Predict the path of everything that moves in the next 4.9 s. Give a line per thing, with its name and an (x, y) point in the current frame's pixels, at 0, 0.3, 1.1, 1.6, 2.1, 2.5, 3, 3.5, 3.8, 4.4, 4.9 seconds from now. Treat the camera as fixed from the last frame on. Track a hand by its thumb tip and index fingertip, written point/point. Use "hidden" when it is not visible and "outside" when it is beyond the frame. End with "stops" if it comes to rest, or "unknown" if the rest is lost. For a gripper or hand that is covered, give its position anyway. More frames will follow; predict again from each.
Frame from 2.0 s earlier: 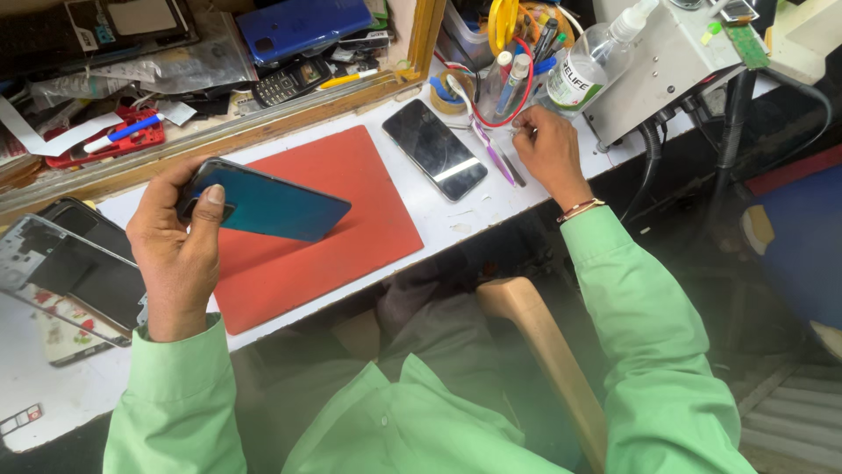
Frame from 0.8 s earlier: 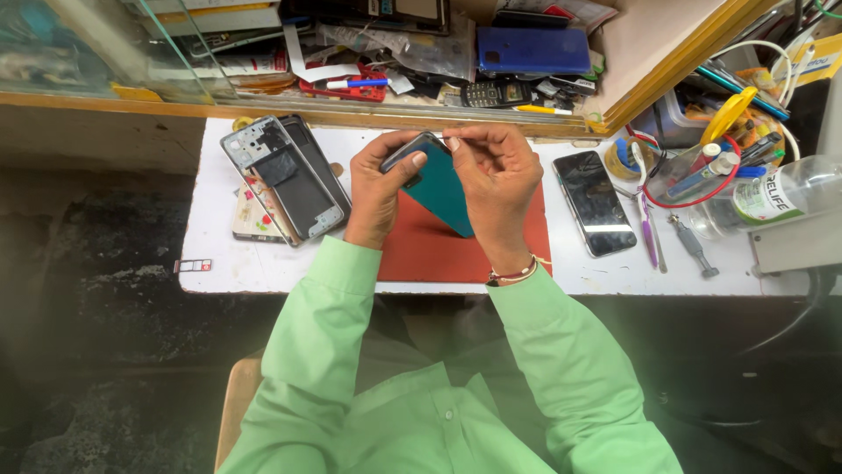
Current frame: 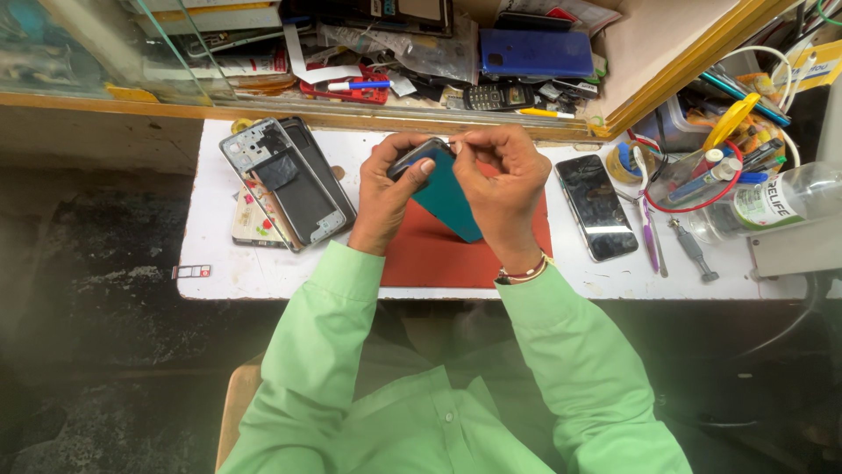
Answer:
blue-teal smartphone: (439, 190) (449, 196) (456, 198) (457, 196) (462, 198) (460, 202) (454, 204) stops
small metal blade: (450, 145) (456, 155) (479, 167) (482, 162) (486, 173) (488, 180) (491, 189) (484, 185) stops
left hand: (434, 157)/(430, 135) (441, 167)/(439, 144) (456, 174)/(459, 151) (456, 171)/(454, 149) (409, 165)/(410, 153) (426, 189)/(410, 168) stops
right hand: (460, 143)/(467, 137) (469, 158)/(469, 149) (484, 172)/(488, 163) (490, 164)/(490, 160) (536, 209)/(535, 202) (526, 204)/(531, 199) (499, 197)/(498, 190) (494, 194)/(492, 187) (494, 191)/(492, 185) stops

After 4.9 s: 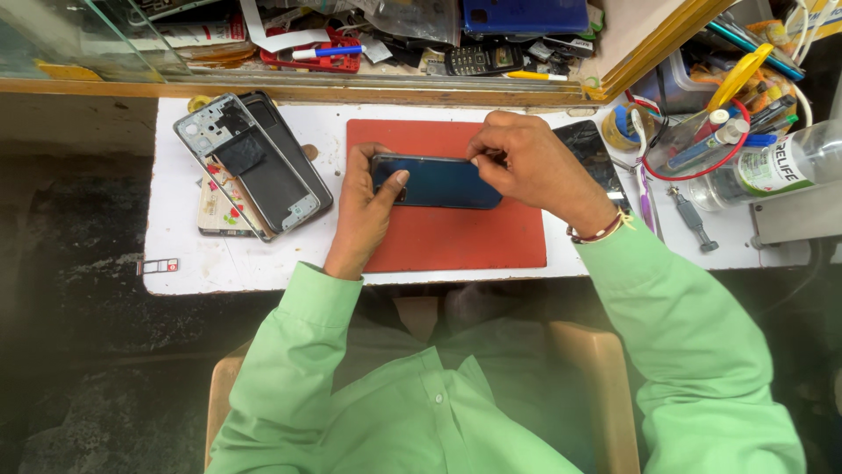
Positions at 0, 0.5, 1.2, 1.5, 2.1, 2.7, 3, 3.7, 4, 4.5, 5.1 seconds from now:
blue-teal smartphone: (437, 182) (433, 190) (467, 154) (450, 168) (440, 178) stops
small metal blade: (471, 159) (476, 188) hidden hidden (464, 160) (458, 158) (457, 152) hidden hidden hidden hidden
left hand: (408, 170)/(393, 149) (416, 190)/(399, 170) (425, 187)/(407, 177) (433, 154)/(382, 109) (400, 127)/(405, 133) (405, 133)/(403, 139) (408, 134)/(405, 141) (411, 137)/(406, 145) stops
right hand: (481, 163)/(475, 157) (484, 192)/(483, 184) (499, 176)/(498, 169) (471, 173)/(473, 165) (471, 160)/(472, 150) (465, 161)/(466, 156) (462, 154)/(465, 149) (464, 153)/(468, 148) (466, 156)/(471, 150) (469, 160)/(472, 153) (472, 164)/(475, 158)

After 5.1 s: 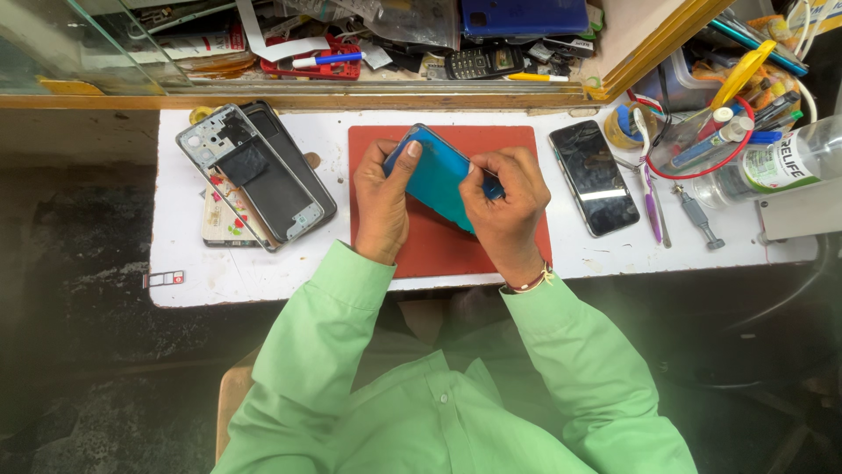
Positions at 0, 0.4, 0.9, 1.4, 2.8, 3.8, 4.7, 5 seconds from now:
blue-teal smartphone: (441, 176) (441, 177) (450, 189) (442, 196) (457, 186) (464, 179) (458, 165) (498, 179)
left hand: (413, 146)/(408, 154) (412, 146)/(408, 155) (398, 143)/(398, 151) (379, 141)/(406, 141) (419, 125)/(416, 142) (413, 133)/(410, 151) (398, 189)/(411, 180) (445, 214)/(470, 217)
right hand: (475, 167)/(478, 162) (474, 168)/(479, 162) (509, 196)/(511, 191) (494, 242)/(503, 238) (528, 213)/(527, 207) (531, 184)/(539, 172) (514, 173)/(529, 158) (525, 201)/(477, 160)

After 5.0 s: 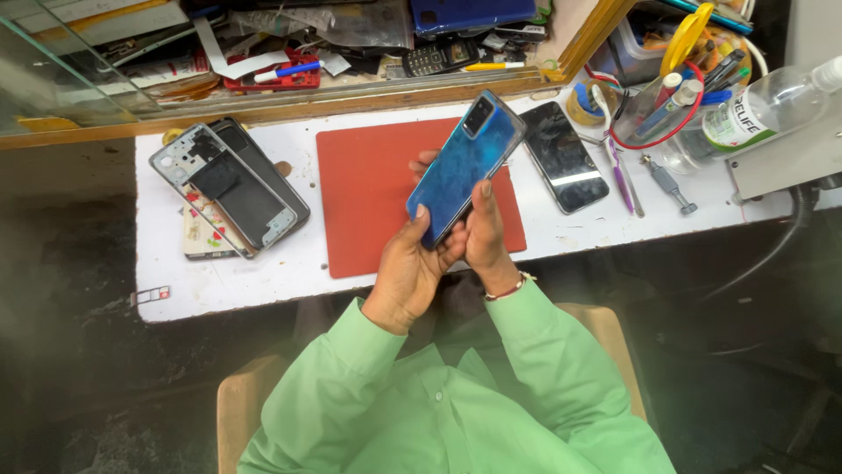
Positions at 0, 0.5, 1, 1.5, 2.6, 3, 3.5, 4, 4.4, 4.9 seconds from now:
blue-teal smartphone: (464, 167) (451, 173) (442, 171) (438, 171) (391, 178) (411, 169) (414, 156) (419, 159) (416, 160) (408, 168)
left hand: (419, 208)/(445, 208) (434, 173)/(430, 152) (437, 168)/(434, 154) (434, 167)/(433, 154) (331, 107)/(357, 110) (348, 127)/(372, 92) (381, 147)/(401, 132) (389, 158)/(398, 136) (384, 156)/(392, 137) (370, 155)/(378, 134)
right hand: (489, 184)/(443, 152) (467, 167)/(425, 158) (444, 180)/(432, 133) (438, 177)/(433, 130) (430, 222)/(418, 191) (410, 226)/(421, 157) (404, 217)/(434, 142) (402, 221)/(454, 132) stops

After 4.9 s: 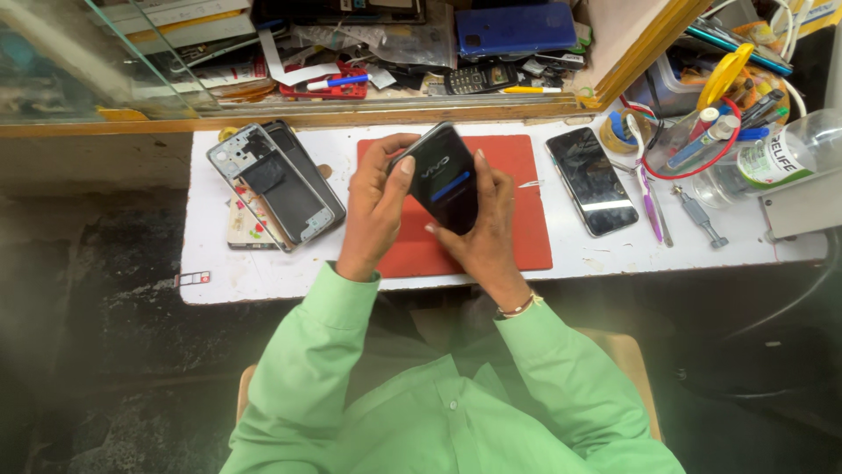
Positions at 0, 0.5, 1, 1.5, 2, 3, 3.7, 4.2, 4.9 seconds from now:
blue-teal smartphone: (442, 178) (472, 177) (477, 196) (473, 190) (471, 188) (469, 191) (476, 158) (443, 181) (461, 178)
left hand: (408, 162)/(418, 144) (390, 172)/(400, 160) (423, 203)/(430, 194) (429, 192)/(438, 182) (428, 185)/(436, 179) (448, 184)/(453, 178) (400, 182)/(410, 128) (425, 145)/(413, 82) (456, 225)/(463, 134)
right hand: (427, 227)/(484, 150) (499, 192)/(510, 173) (507, 204)/(513, 188) (502, 197)/(512, 181) (502, 195)/(512, 178) (496, 198)/(510, 180) (508, 200)/(498, 178) (476, 227)/(459, 203) (444, 226)/(465, 146)

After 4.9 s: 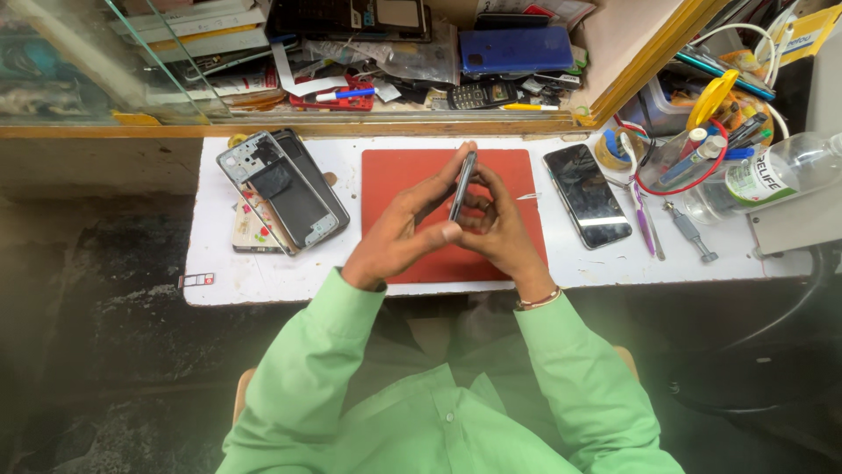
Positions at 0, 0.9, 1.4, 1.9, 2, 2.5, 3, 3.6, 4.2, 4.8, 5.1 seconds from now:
blue-teal smartphone: (463, 187) (460, 185) (453, 188) (452, 191) (450, 191) (446, 195) (451, 200) (463, 208) (459, 215) (447, 223) (457, 211)
left hand: (458, 231)/(466, 145) (416, 204)/(440, 178) (412, 200)/(426, 185) (406, 200)/(415, 193) (404, 200)/(412, 192) (397, 192)/(402, 190) (402, 195)/(402, 184) (407, 201)/(411, 180) (409, 206)/(410, 200) (389, 181)/(394, 185) (397, 198)/(394, 170)
right hand: (445, 233)/(466, 157) (446, 218)/(479, 149) (444, 217)/(482, 151) (448, 219)/(480, 160) (447, 220)/(478, 160) (447, 222)/(476, 162) (452, 231)/(489, 173) (477, 241)/(501, 184) (487, 228)/(501, 194) (478, 227)/(481, 203) (495, 222)/(498, 212)

